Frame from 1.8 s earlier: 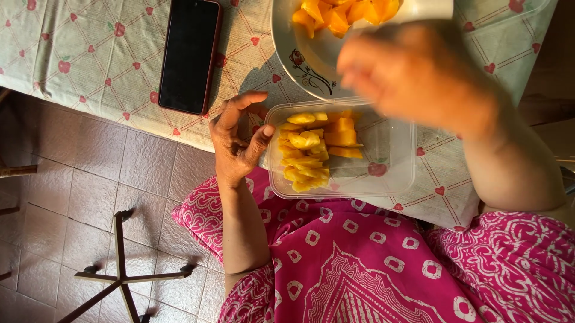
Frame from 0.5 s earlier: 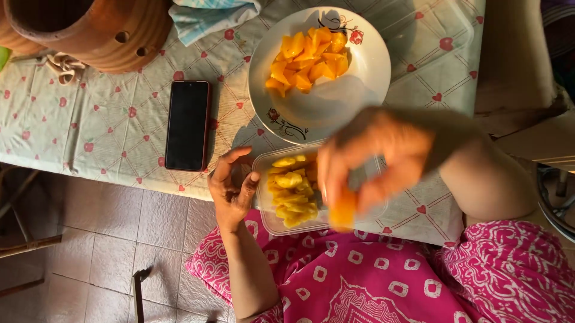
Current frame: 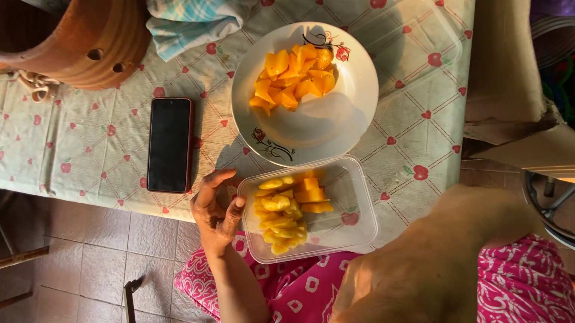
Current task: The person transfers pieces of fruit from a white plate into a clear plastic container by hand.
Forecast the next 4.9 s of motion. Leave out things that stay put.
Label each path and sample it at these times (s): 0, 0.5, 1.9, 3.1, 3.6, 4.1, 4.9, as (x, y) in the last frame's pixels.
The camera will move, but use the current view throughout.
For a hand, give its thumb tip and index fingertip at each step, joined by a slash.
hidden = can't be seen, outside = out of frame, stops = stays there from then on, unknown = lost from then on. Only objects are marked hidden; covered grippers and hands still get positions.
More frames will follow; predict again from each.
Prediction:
orange fruit slice: (323, 83) (307, 85) (316, 118) hidden (320, 217) stops
orange fruit slice: hidden hidden hidden (316, 90) (316, 90) (320, 82) (317, 118)
right hand: outside (313, 88)/(318, 80) (322, 117)/(314, 106) (321, 216)/(318, 209) (326, 101)/(331, 96) (337, 87)/(331, 78) (324, 121)/(318, 103)

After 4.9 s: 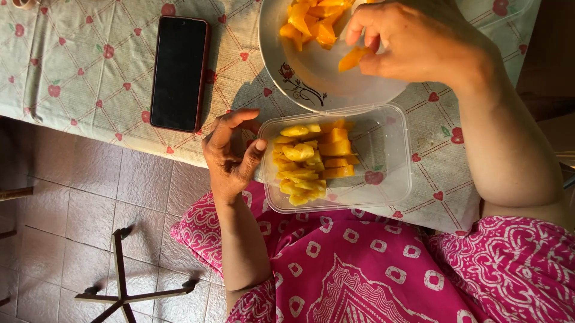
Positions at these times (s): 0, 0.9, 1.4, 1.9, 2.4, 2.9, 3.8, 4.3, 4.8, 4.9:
orange fruit slice: (352, 59) (346, 95) (342, 143) (338, 185) stops
long orange fruit slice: hidden hidden hidden hidden hidden hidden outside (360, 79) (363, 138) (360, 130)
notched orange fruit slice: hidden hidden hidden hidden hidden hidden hidden (349, 59) (361, 55) (361, 55)
right hand: (358, 65)/(355, 43) (359, 103)/(357, 93) (345, 177)/(349, 179) (370, 41)/(379, 34) unknown

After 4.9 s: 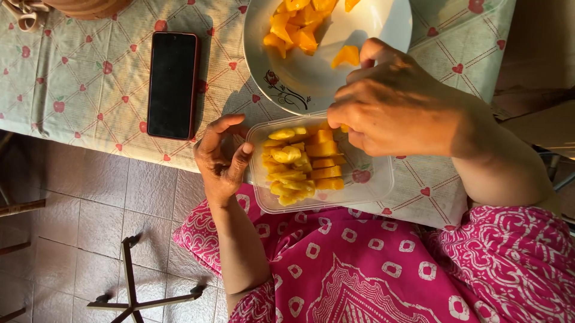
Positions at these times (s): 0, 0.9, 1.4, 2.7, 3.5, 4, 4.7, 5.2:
long orange fruit slice: (345, 128) (341, 138) (345, 131) (346, 180) (354, 155) (360, 137) stops
notched orange fruit slice: (346, 57) (346, 57) (346, 57) (346, 57) (346, 57) (346, 57) (342, 59) (348, 92)
right hand: (353, 131)/(348, 131) (346, 143)/(365, 125) (353, 138)/(365, 127) (360, 164)/(366, 171) (359, 151)/(373, 155) (354, 86)/(348, 70) (348, 63)/(342, 55) (347, 89)/(334, 82)

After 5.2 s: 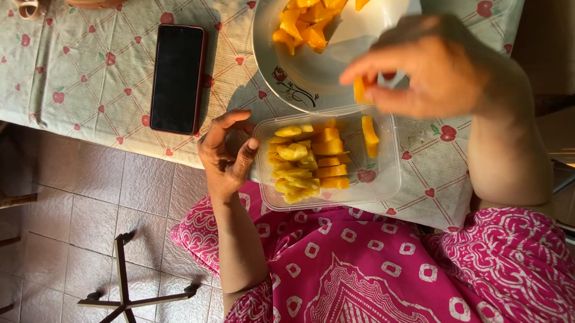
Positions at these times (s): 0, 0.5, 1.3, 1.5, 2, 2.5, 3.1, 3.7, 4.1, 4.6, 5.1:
notched orange fruit slice: (360, 90) (355, 103) (347, 122) stops
orange fruit slice: hidden hidden hidden hidden outside outside (344, 97) hidden hidden hidden (348, 132)
right hand: (360, 86)/(348, 79) (347, 134)/(334, 123) (345, 106)/(341, 100) (350, 36)/(349, 23) outside outside (354, 96)/(362, 93) (358, 138)/(361, 138) (353, 128)/(360, 129) (359, 141)/(371, 147) (339, 96)/(350, 93)

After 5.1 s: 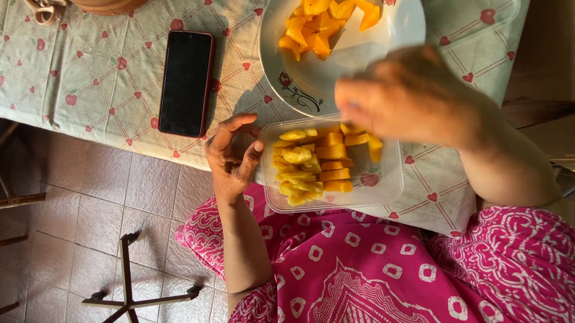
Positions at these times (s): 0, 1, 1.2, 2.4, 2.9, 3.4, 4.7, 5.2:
rounded orange fruit piece: (341, 9) (334, 12) (348, 36) (362, 79) (360, 165) (352, 159) (348, 151) (352, 151)
right hand: (346, 104)/(356, 101) (339, 19)/(332, 2) (354, 32)/(342, 21) (361, 92)/(344, 83) (361, 175)/(363, 163) (364, 154)/(367, 158) (364, 157)/(358, 158) (318, 46)/(318, 38)

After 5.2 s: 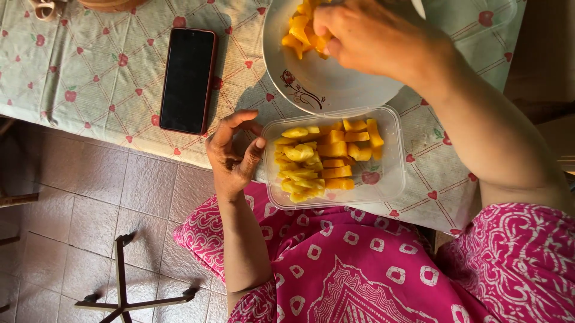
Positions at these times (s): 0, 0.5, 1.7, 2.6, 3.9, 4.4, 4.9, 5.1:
orange fruit slice: (322, 43) (358, 51) (369, 177) (367, 179) (370, 161) stops
orange fruit slice: hidden hidden hidden hidden hidden hidden (366, 58) (366, 129)
right hand: (324, 43)/(325, 35) (362, 45)/(349, 27) (383, 169)/(371, 176) (379, 173)/(367, 164) (373, 124)/(378, 115) unknown

